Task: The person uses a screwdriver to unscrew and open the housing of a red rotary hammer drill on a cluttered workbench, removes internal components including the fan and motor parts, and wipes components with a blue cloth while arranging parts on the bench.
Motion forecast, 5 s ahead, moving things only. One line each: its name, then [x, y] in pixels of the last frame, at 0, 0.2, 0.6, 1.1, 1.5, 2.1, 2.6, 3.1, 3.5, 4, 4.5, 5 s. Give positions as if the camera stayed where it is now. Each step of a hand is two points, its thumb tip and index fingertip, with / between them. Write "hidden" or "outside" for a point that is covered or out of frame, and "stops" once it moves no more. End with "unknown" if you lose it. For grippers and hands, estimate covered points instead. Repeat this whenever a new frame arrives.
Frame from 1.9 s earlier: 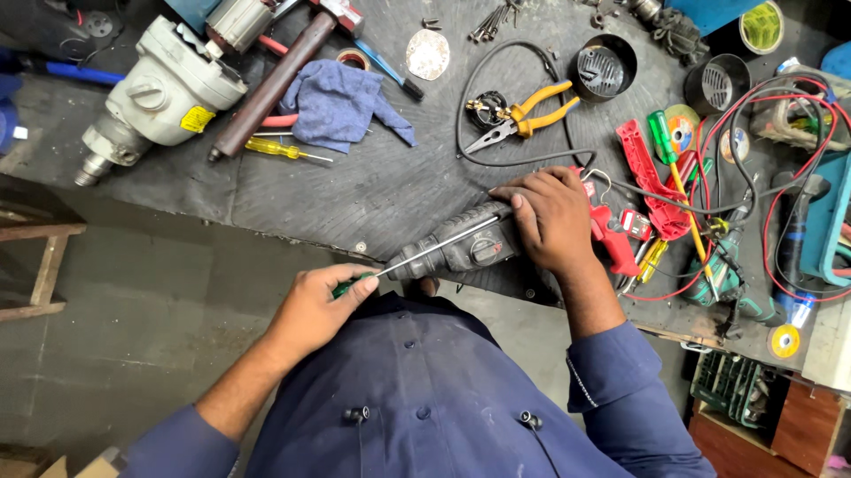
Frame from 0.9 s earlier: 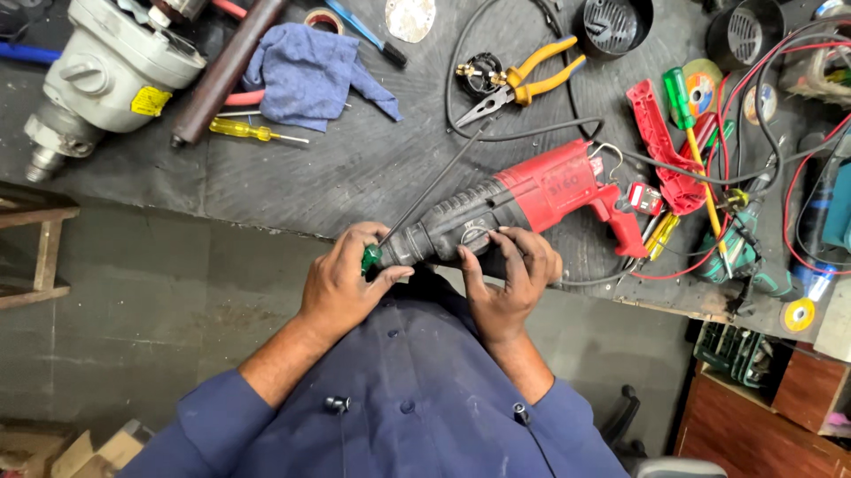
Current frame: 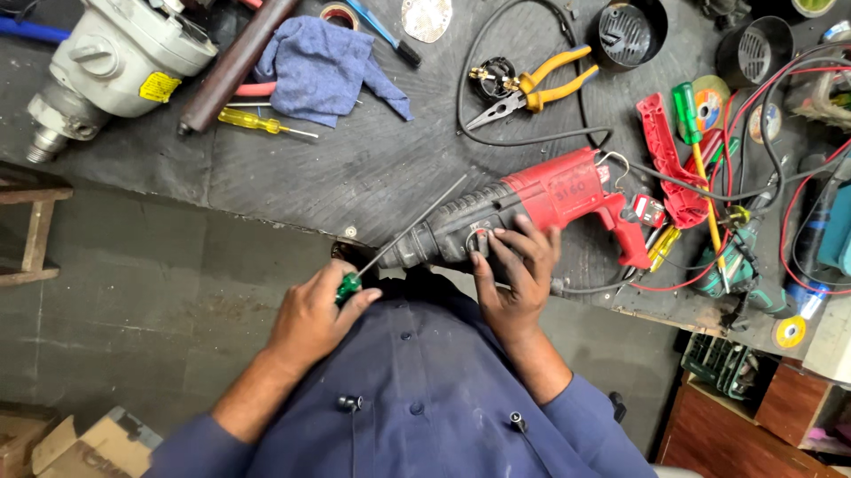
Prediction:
long green-handled screwdriver: [396, 239] [413, 213] [417, 252] [407, 243] [413, 251] [412, 249] [417, 253] [410, 261] [404, 262] [413, 263] [404, 262] [379, 278]
red drill motor housing with handle: [565, 193] [562, 191] [558, 187] [572, 199] [574, 187] [565, 184] [566, 188] [567, 186] [566, 187] [565, 178] [563, 177] [548, 177]
left hand: [380, 291]/[353, 273] [402, 267]/[372, 250] [365, 291]/[355, 268] [368, 279]/[361, 256] [376, 298]/[385, 264] [367, 302]/[388, 265] [356, 305]/[394, 268] [377, 299]/[358, 293] [388, 296]/[378, 295] [389, 261]/[401, 298] [381, 273]/[378, 294] [360, 293]/[350, 290]
right hand: [476, 253]/[491, 238] [477, 252]/[487, 237] [536, 218]/[547, 196] [526, 174]/[520, 168] [521, 171]/[515, 167] [515, 174]/[508, 168] [517, 172]/[509, 168] [517, 172]/[509, 168] [518, 171]/[511, 167] [451, 272]/[453, 252] [433, 268]/[434, 249] [420, 273]/[425, 252]

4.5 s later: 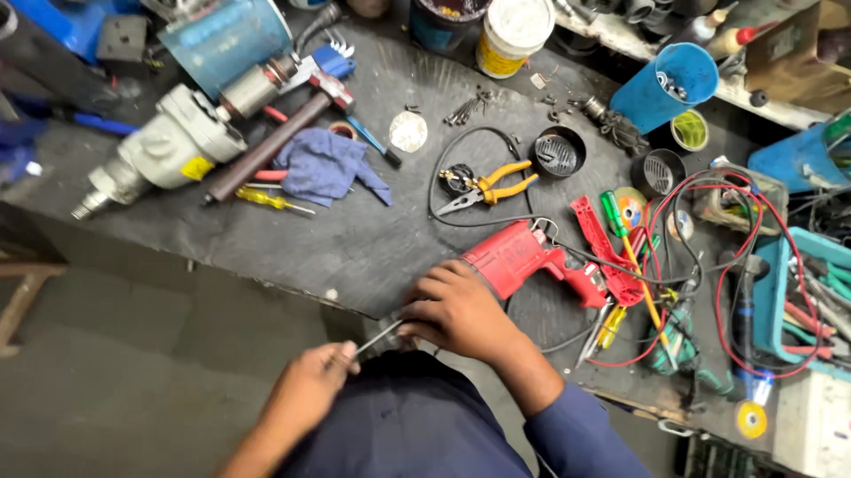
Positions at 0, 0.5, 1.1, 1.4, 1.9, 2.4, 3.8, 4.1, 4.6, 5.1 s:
long green-handled screwdriver: [379, 336] [357, 348] [401, 322] [377, 343] [368, 349] [365, 346] [350, 363] [358, 357] [370, 349] [376, 339]
dark grey drill gearbox with chuck: [432, 305] [420, 311] [428, 310] [432, 307] [433, 306] [435, 304] [432, 304] [440, 299] [440, 298] [446, 295]
left hand: [357, 345]/[352, 367] [335, 361]/[326, 360] [318, 367]/[305, 339] [302, 380]/[291, 365] [268, 383]/[301, 370] [276, 392]/[286, 368] [332, 385]/[317, 357] [351, 370]/[332, 369] [361, 358]/[345, 351] [365, 350]/[352, 343]
right hand: [403, 335]/[405, 318] [392, 340]/[397, 321] [359, 391]/[339, 365] [349, 376]/[348, 357] [361, 363]/[355, 355] [359, 363]/[357, 350] [371, 359]/[366, 348] [374, 356]/[372, 344] [387, 355]/[388, 341] [395, 342]/[390, 330]

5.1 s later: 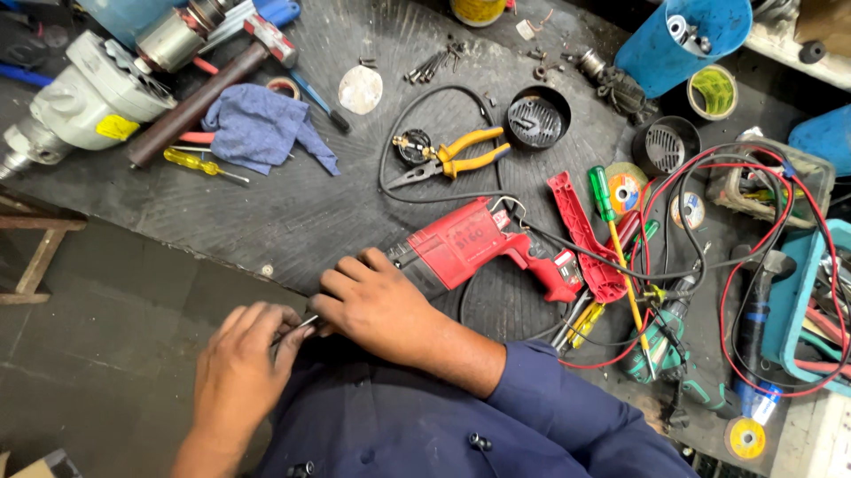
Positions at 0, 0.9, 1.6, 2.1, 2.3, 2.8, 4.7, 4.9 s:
long green-handled screwdriver: [311, 320] [319, 304] [319, 147] stops
red drill motor housing with handle: [465, 242] [479, 235] [477, 257] [492, 252] [493, 272] [479, 283] [474, 273] [474, 273]
dark grey drill gearbox with chuck: [396, 276] [358, 298] [372, 293] [348, 266] [354, 230] [333, 230] hidden [314, 238]
motor armature with black fan: hidden hidden hidden [459, 259] [485, 272] [473, 280] [467, 263] [467, 264]
left hand: [304, 329]/[291, 321] [302, 320]/[298, 305] [427, 313]/[408, 229] [381, 311]/[384, 215] [363, 281]/[364, 173] [340, 276]/[346, 183] unknown
right hand: [332, 324]/[330, 310] [369, 303]/[365, 256] [449, 279]/[426, 229] [469, 296]/[463, 215] [471, 322]/[478, 224] [462, 339]/[467, 232] [472, 272]/[463, 232] [472, 272]/[463, 231]

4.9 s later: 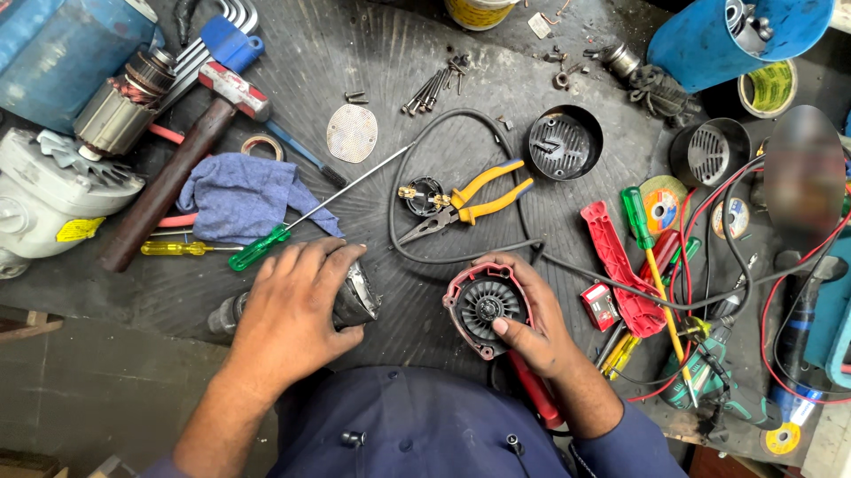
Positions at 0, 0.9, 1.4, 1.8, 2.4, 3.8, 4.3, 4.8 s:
red drill motor housing with handle: [499, 319] [477, 319] [495, 292] [489, 293] [449, 296] [462, 307] [461, 312] [471, 307]
dark grey drill gearbox with chuck: [319, 300] [288, 276] stops
motor armature with black fan: [489, 308] [463, 308] [483, 273] [478, 275] [458, 270] [465, 285] [464, 287] [477, 276]
small yellow screwdriver: [187, 248] [187, 248] hidden hidden hidden [447, 313] [443, 318] [422, 323]
blue cloth: [245, 198] [245, 198] [197, 156] [229, 158] stops
left hand: [357, 331]/[356, 247] [272, 254]/[248, 212] [178, 173]/[154, 137] [201, 243]/[177, 227] [408, 334]/[415, 300] [430, 341]/[445, 314] [429, 346]/[446, 319] [415, 349]/[423, 323]
right hand: [497, 324]/[480, 264] [476, 353]/[469, 264] [513, 320]/[494, 224] [487, 320]/[480, 216] [421, 301]/[478, 220] [495, 314]/[484, 229] [494, 314]/[482, 233] [505, 297]/[494, 227]

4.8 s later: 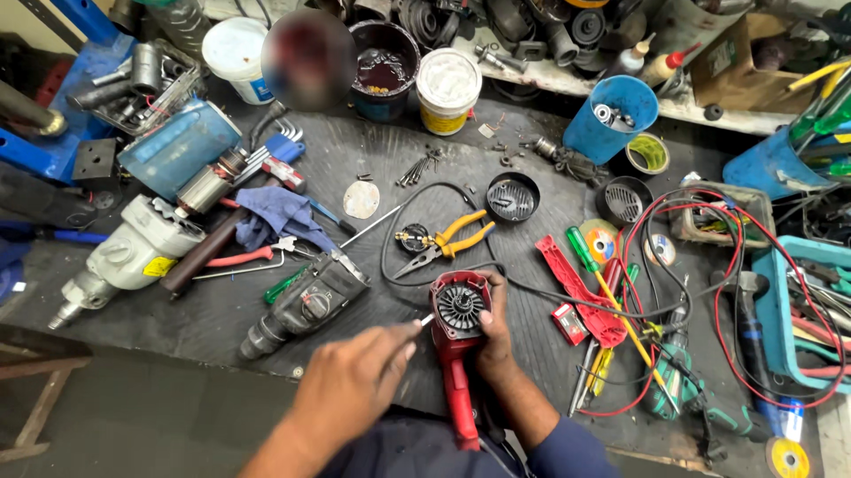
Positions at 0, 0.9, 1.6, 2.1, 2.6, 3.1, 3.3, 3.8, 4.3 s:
red drill motor housing with handle: [457, 332] [466, 335] [462, 343] [469, 334] [470, 338] [465, 336] [454, 338] [445, 347] [445, 366]
motor armature with black fan: [460, 305] [467, 317] [463, 327] [493, 321] [485, 320] [522, 303] [555, 316] [574, 355] [562, 347]
small yellow screwdriver: [415, 328] [449, 321] [447, 331] [410, 344] hidden hidden hidden [422, 308] [422, 308]
left hand: [410, 352]/[416, 328] [439, 345]/[451, 319] [420, 355]/[454, 322] [410, 364]/[405, 338] [491, 371]/[453, 285] [478, 369]/[446, 289] [469, 367]/[431, 289] [457, 380]/[416, 300] [468, 412]/[416, 337]
right hand: [481, 313]/[471, 271] [493, 300]/[461, 282] [486, 297]/[455, 293] [520, 316]/[501, 296] [496, 323]/[495, 308] [568, 296]/[565, 289] [622, 286]/[609, 279] [607, 306]/[587, 304] [595, 302]/[576, 296]

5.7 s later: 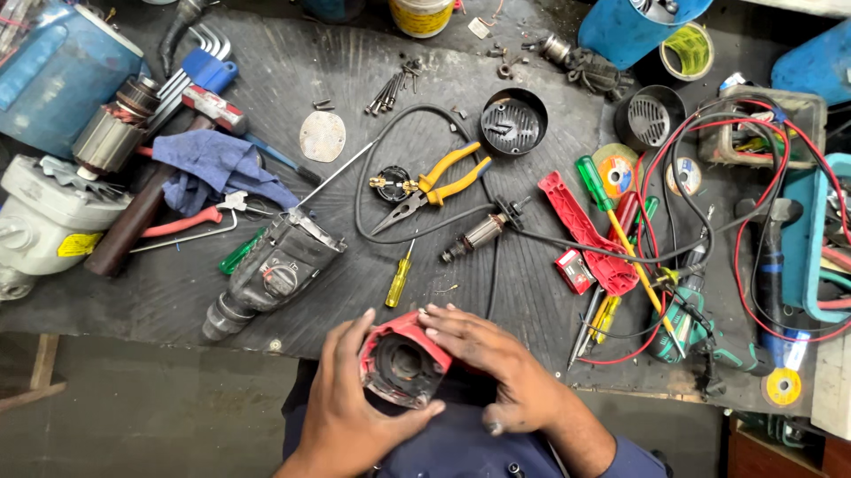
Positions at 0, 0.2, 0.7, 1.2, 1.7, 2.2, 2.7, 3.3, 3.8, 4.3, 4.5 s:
red drill motor housing with handle: [406, 356] [406, 355] [408, 348] [450, 320] [459, 331] [443, 331] stops
motor armature with black fan: [481, 232] [481, 232] [481, 232] [481, 232] [501, 244] [447, 369] [424, 379] [423, 367] [415, 360] [373, 361] [337, 361]
blue cloth: [213, 167] [213, 167] [213, 167] [213, 167] [213, 167] [213, 167] [213, 167] [213, 167] [213, 167] [231, 168] [179, 265]
left hand: [438, 409]/[365, 312] [430, 405]/[371, 308] [423, 395]/[370, 305] [440, 372]/[412, 281] [435, 383]/[415, 300] [450, 403]/[436, 375] [423, 408]/[410, 387] [423, 396]/[407, 372] [410, 383]/[398, 351] [207, 168]/[204, 153] [188, 260]/[172, 249]
right hand: [499, 429]/[434, 333] [496, 431]/[443, 346] [466, 403]/[473, 343] [519, 309]/[518, 262] [510, 264]/[481, 237] [456, 366]/[458, 335] [434, 374]/[432, 342] [431, 367]/[430, 332] [426, 386]/[401, 334] [370, 387]/[372, 356] [336, 385]/[345, 355]

